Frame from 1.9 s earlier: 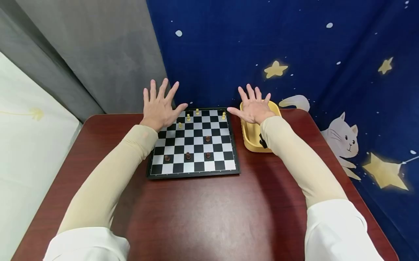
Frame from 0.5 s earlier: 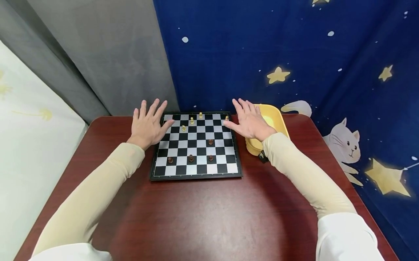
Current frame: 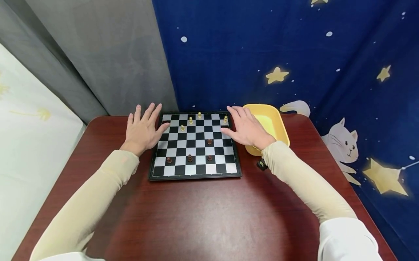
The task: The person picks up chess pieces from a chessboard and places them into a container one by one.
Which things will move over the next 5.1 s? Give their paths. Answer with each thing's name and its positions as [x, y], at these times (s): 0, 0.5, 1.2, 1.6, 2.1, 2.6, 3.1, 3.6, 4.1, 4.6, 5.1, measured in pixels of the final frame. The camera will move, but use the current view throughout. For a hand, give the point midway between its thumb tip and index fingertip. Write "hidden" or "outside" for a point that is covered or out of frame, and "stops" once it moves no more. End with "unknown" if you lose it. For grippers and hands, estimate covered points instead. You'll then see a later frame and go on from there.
small dark brown chess piece: [210, 158] [210, 158] [210, 158] [210, 158] [210, 157] [210, 157] [210, 156] [210, 157] [211, 156] [212, 152] [217, 145]
right hand: [221, 118] [215, 128] [210, 148] [208, 154] [207, 157] [206, 159] [206, 159] [205, 159] [206, 158] [207, 154] [213, 146]

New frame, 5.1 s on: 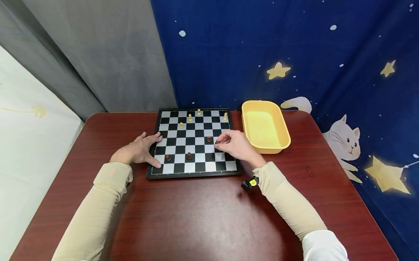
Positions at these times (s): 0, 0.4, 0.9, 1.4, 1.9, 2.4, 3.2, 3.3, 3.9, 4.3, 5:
small dark brown chess piece: [217, 143] [225, 136] [239, 123] [252, 114] [260, 113] [263, 116] [248, 130] stops
right hand: [212, 144] [220, 137] [235, 127] [247, 119] [255, 117] [259, 120] [258, 120] [257, 119] [244, 120] [235, 121] [219, 126]

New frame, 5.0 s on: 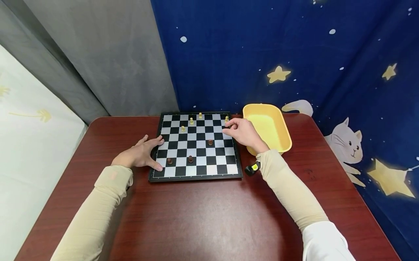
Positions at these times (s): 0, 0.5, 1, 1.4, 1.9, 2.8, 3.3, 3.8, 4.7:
dark brown chess piece: [211, 142] [211, 142] [211, 142] [210, 142] [210, 143] [210, 143] [211, 143] [210, 142] [216, 134]
right hand: [220, 129] [213, 133] [207, 135] [205, 140] [205, 144] [205, 145] [204, 145] [204, 146] [210, 138]

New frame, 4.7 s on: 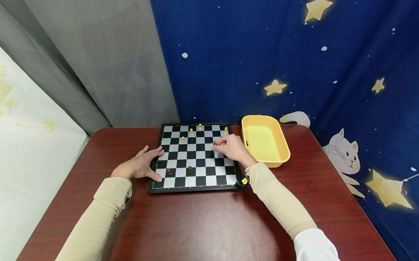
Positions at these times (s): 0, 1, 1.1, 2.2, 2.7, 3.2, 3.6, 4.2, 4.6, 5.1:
dark brown chess piece: [215, 144] [226, 136] [228, 135] [255, 129] [262, 132] [251, 152] stops
right hand: [210, 147] [221, 141] [223, 140] [251, 132] [257, 136] [258, 136] [252, 137] [235, 143] [226, 146] [216, 152]

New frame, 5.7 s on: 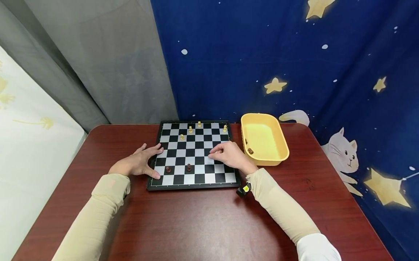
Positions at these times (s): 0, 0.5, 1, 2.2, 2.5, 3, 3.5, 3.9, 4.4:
tall dark brown chess piece: [189, 167] [189, 167] [189, 167] [189, 167] [189, 167] [188, 167] [189, 167] [191, 164] [196, 160]
right hand: [205, 156] [195, 162] [189, 166] [184, 171] [184, 170] [184, 170] [185, 171] [186, 168] [190, 164]

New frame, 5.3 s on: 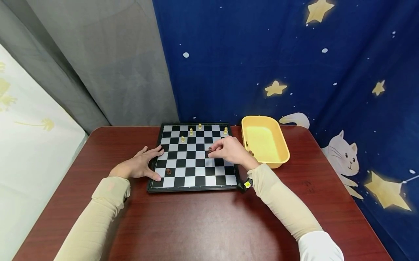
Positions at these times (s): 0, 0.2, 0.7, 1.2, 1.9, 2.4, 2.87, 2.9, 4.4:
tall dark brown chess piece: [210, 150] [213, 147] [223, 140] [233, 135] [248, 128] [256, 130] [259, 131] [259, 131] [249, 143]
right hand: [206, 154] [209, 152] [218, 145] [228, 140] [244, 134] [251, 135] [254, 135] [254, 135] [246, 137]

